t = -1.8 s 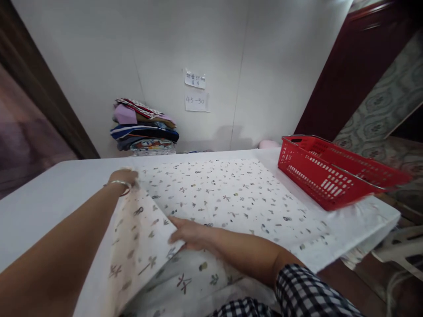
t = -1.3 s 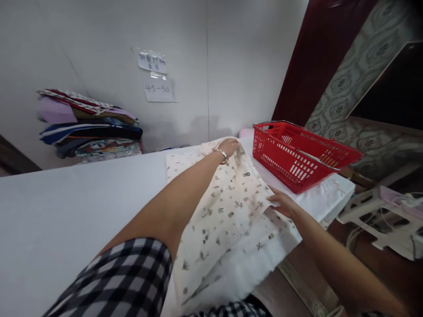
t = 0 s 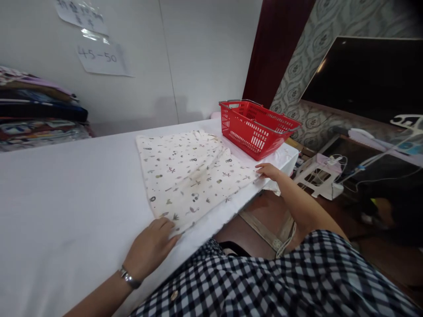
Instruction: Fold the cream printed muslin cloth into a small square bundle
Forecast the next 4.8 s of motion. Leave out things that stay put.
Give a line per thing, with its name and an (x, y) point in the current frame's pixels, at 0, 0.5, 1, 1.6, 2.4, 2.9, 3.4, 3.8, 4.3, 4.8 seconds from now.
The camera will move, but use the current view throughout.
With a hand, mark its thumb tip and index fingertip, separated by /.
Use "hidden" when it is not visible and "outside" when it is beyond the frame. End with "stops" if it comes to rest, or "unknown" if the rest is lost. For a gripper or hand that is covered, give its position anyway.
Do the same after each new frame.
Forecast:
cream printed muslin cloth: (192, 172) (191, 172) (191, 172) (194, 173) (137, 144) (118, 140) outside (87, 188) (84, 202) (86, 203)
left hand: (177, 235)/(175, 231) (171, 238)/(172, 238) (173, 238)/(171, 238) (167, 240)/(172, 221) unknown

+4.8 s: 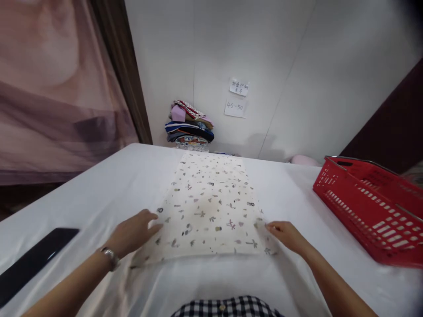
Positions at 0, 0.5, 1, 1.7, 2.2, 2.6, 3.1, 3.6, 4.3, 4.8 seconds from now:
cream printed muslin cloth: (208, 201) (209, 200) (210, 195) (210, 196) (209, 197) (211, 195) (211, 195) (211, 198) (217, 201) (214, 198)
left hand: (163, 223)/(159, 220) (190, 189)/(183, 181) (188, 189)/(182, 182) (189, 189)/(180, 181) (190, 188)/(181, 181) (190, 188)/(181, 181) (189, 188)/(180, 181) (187, 187)/(178, 181) (185, 162)/(179, 162) (186, 159)/(182, 157)
right hand: (268, 228)/(266, 235) (231, 192)/(234, 186) (234, 181)/(237, 175) (247, 178)/(247, 180) (246, 180)/(249, 181) (247, 180)/(245, 177) (248, 178)/(248, 179) (247, 180)/(248, 182) (245, 177)/(249, 180) (242, 172)/(246, 175)

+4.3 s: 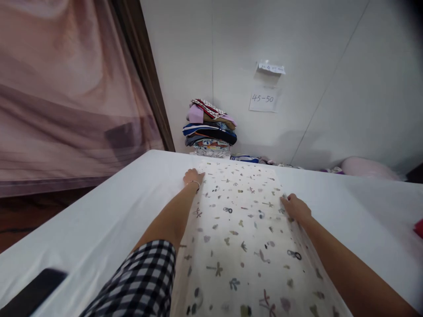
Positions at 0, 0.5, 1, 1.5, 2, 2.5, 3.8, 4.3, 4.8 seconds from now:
cream printed muslin cloth: (241, 229) (237, 225) (230, 224) (229, 223) (231, 225) (229, 232) (234, 268) (234, 262) (226, 265)
left hand: (202, 173)/(196, 173) (203, 169)/(198, 166) (208, 174)/(201, 167) (208, 177)/(202, 171) (206, 193)/(202, 183) (195, 232)/(195, 214) outside outside outside
right hand: (282, 197)/(287, 201) (277, 190)/(283, 193) (259, 186)/(264, 178) (260, 179)/(268, 175) (257, 203)/(262, 193) (264, 242)/(269, 224) outside outside outside

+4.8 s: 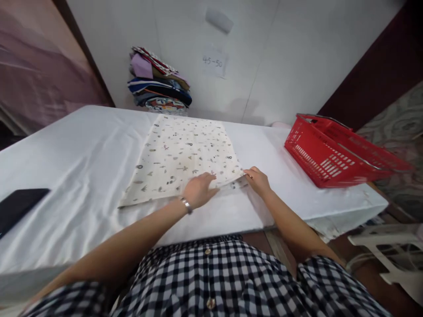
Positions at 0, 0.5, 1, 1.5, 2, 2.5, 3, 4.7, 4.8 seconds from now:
cream printed muslin cloth: (185, 158) (183, 157) (184, 155) (187, 155) (188, 157) (192, 158) (192, 159) (194, 169) (190, 167)
left hand: (217, 187)/(215, 178) (240, 174)/(239, 174) (243, 179)/(243, 179) (246, 182)/(245, 183) (229, 187)/(236, 183) (177, 197)/(184, 191) (109, 209)/(123, 197) (157, 138)/(151, 135) (158, 142)/(153, 138)
right hand: (247, 175)/(242, 172) (248, 181)/(249, 185) (248, 180)/(251, 182) (251, 179)/(252, 176) (250, 179)/(249, 177) (249, 181)/(246, 178) (247, 185)/(246, 183) unknown

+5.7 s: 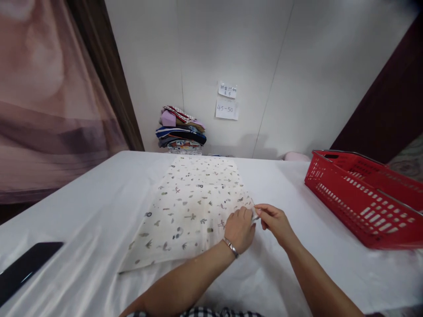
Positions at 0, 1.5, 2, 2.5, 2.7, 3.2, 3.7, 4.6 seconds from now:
cream printed muslin cloth: (195, 204) (195, 191) (199, 190) (200, 190) (200, 190) (199, 191) stops
left hand: (253, 224)/(252, 217) (225, 203)/(220, 208) (228, 204)/(223, 209) (228, 206)/(225, 211) stops
right hand: (256, 210)/(253, 208) (239, 182)/(237, 181) (239, 188)/(235, 186) (241, 188)/(238, 187) (240, 188)/(236, 185) (242, 188)/(239, 188) (242, 189)/(239, 187) (242, 190)/(234, 188)

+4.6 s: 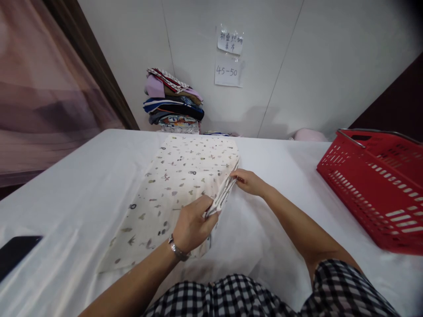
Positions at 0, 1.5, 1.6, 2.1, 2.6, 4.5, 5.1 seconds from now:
cream printed muslin cloth: (180, 187) (180, 187) (180, 187) (179, 187) (179, 185) (209, 183) (187, 91)
left hand: (214, 210)/(211, 216) (214, 212)/(212, 217) (214, 212)/(213, 216) (211, 210)/(211, 212) (210, 206)/(216, 200) unknown
right hand: (239, 182)/(230, 180) (227, 192)/(220, 193) (226, 197)/(218, 198) (223, 192)/(218, 194) (228, 197)/(217, 187) (309, 134)/(304, 130) (326, 100)/(321, 97)

